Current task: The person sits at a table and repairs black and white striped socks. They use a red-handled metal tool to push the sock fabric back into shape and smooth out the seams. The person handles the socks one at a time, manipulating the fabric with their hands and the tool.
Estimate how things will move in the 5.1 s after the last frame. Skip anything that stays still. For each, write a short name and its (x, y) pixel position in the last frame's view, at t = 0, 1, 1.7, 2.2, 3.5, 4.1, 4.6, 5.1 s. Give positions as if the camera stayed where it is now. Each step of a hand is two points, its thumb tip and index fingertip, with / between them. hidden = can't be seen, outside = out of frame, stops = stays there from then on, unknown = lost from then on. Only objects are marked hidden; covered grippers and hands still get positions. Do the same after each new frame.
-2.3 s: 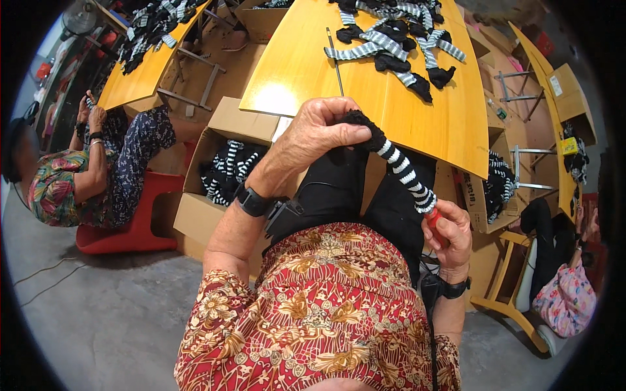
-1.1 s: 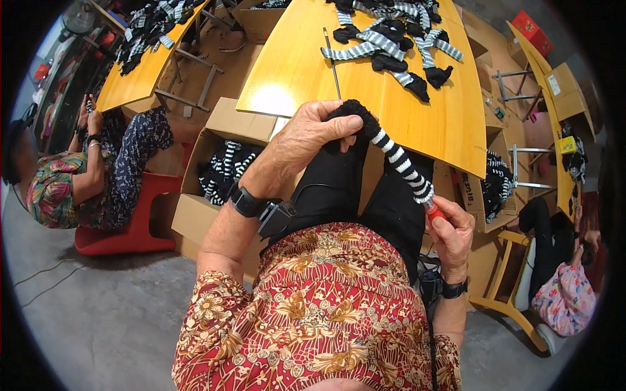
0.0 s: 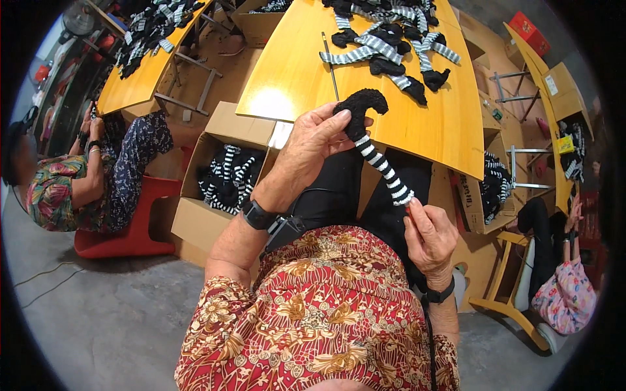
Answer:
black and white striped sock: (368, 147) (391, 144) (338, 120) (358, 124) (301, 139) (302, 134) (300, 115) (324, 112)
red-handled screwdriver: (411, 208) (414, 198) (383, 98) stops
thin black rod: (331, 66) (331, 66) (331, 66) (331, 66) (327, 76) (350, 109) (367, 194) (376, 170)
left hand: (347, 110)/(358, 105) (368, 122)/(359, 122) (335, 93)/(326, 73) (365, 116)/(355, 91) (292, 113)/(302, 111) (277, 109)/(299, 104) (272, 93)/(294, 85) (294, 80)/(313, 81)
right hand: (411, 218)/(414, 199) (413, 204)/(420, 185) (389, 118)/(394, 102) (383, 99)/(378, 99) (357, 111)/(352, 98) (374, 147)/(373, 134) (416, 234)/(409, 216) (404, 212)/(401, 195)

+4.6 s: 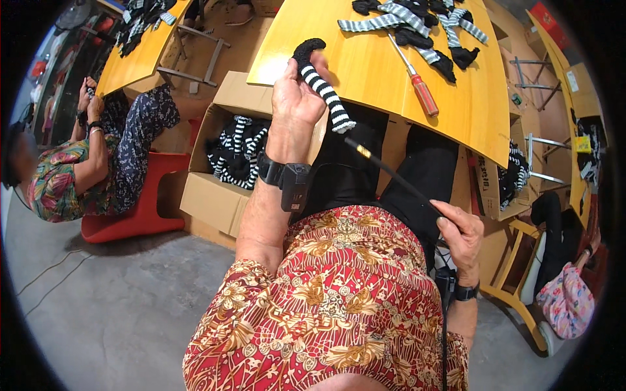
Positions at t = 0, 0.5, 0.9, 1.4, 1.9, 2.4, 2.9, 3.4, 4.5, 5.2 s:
black and white striped sock: (319, 85) (348, 82) (388, 89) (414, 107) (418, 150) (433, 149) (428, 154) (419, 150) (393, 138) (290, 99)
thin black rod: (394, 176) (406, 151) (422, 158) hidden hidden hidden hidden hidden hidden (409, 102)
left hand: (288, 61)/(312, 52) (314, 46)/(336, 48) (382, 51)/(389, 51) (418, 103)/(419, 104) (390, 121)/(397, 95) (405, 121)/(407, 104) (412, 143)/(406, 141) (397, 115)/(401, 105) (366, 107)/(380, 102) (253, 80)/(273, 72)
right hand: (441, 221)/(436, 202) (431, 197)/(429, 178) (430, 180)/(438, 150) (439, 174)/(440, 142) (459, 220)/(439, 189) (451, 223)/(447, 191) (452, 222)/(440, 188) (449, 220)/(434, 188) (425, 203)/(424, 179) (438, 160)/(438, 141)

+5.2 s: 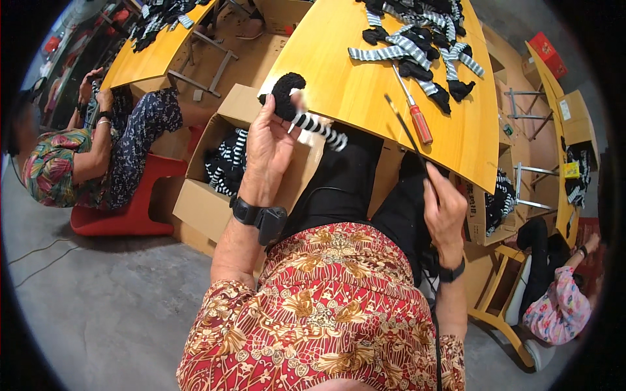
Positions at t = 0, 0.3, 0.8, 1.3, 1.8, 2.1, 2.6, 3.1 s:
black and white striped sock: (298, 117) (318, 142) (344, 153) (237, 157) hidden hidden hidden hidden
thin black rod: (407, 130) (369, 89) stops
inside-out striped sock: (431, 91) (431, 91) (431, 91) (433, 91) (441, 85) (462, 61) (433, 123) (375, 126)
left hand: (266, 96)/(285, 90) (301, 112)/(316, 106) (343, 135)/(355, 136) (227, 141)/(232, 138) (228, 148)/(223, 142) (276, 122)/(277, 114) (414, 139)/(420, 124) (365, 125)/(368, 118)
right hand: (429, 184)/(430, 167) (389, 123)/(393, 111) (369, 120)/(369, 126) (439, 97)/(438, 93) (458, 94)/(457, 92) (487, 61)/(484, 63) (454, 90)/(443, 84) (414, 143)/(405, 132)

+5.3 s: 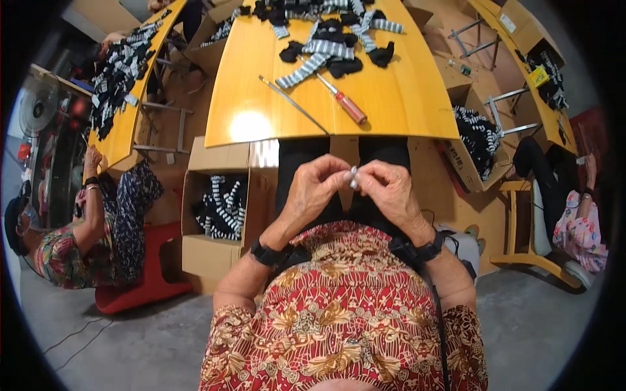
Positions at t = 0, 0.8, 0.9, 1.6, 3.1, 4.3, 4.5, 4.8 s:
inside-out striped sock: (353, 178) (347, 178) (346, 178) (349, 178) (345, 164) stops
left hand: (352, 169)/(350, 168) (344, 171)/(344, 175) (344, 171)/(344, 174) (346, 174)/(345, 176) (339, 158)/(339, 157) (336, 157)/(335, 162) (334, 156)/(333, 162) (344, 161)/(342, 160)
right hand: (362, 172)/(360, 175) (352, 173)/(358, 177) (352, 173)/(358, 176) (355, 176)/(356, 179) (352, 162)/(357, 163) (352, 163)/(350, 163) (354, 162)/(352, 163) (357, 160)/(354, 162)

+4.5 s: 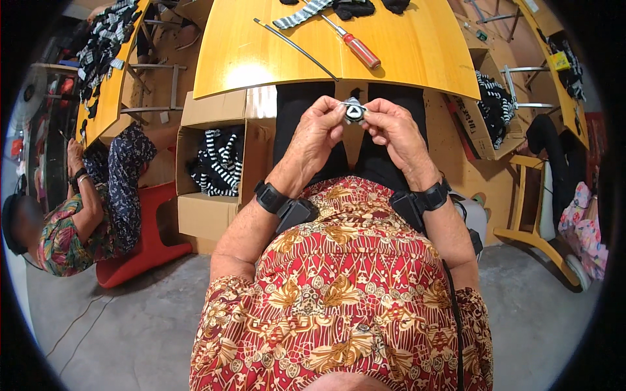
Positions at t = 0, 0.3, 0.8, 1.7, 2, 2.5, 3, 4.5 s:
left hand: (343, 105)/(341, 111) (354, 110)/(352, 109) (351, 104)/(345, 107) (356, 125)/(352, 123) (352, 115)/(348, 117) (352, 108)/(348, 112) (348, 109)/(350, 111) (350, 114)/(355, 108)
right hand: (365, 112)/(362, 113) (369, 110)/(365, 112) (374, 106)/(374, 108) (365, 122)/(363, 120) (363, 114)/(364, 116) (365, 108)/(366, 111) (366, 121)/(364, 119) (366, 122)/(366, 123)

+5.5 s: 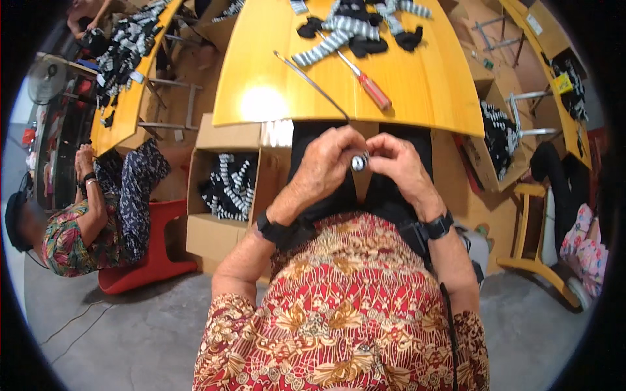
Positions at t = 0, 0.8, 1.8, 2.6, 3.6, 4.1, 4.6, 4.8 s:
inside-out striped sock: (360, 160) (367, 152) (364, 151) (367, 155) (374, 151) (373, 160) (378, 144) (373, 154)
left hand: (356, 152)/(358, 145) (360, 152)/(362, 145) (358, 143)/(353, 143) (366, 149)/(363, 146) (368, 154)/(374, 152) (366, 162)/(373, 156) (372, 148)/(371, 134) (369, 151)/(374, 140)
right hand: (371, 163)/(365, 151) (376, 154)/(378, 151) (375, 155)/(378, 141) (376, 157)/(372, 152) (383, 141)/(382, 146) (380, 148)/(377, 151) (388, 137)/(385, 138) (383, 144)/(384, 144)

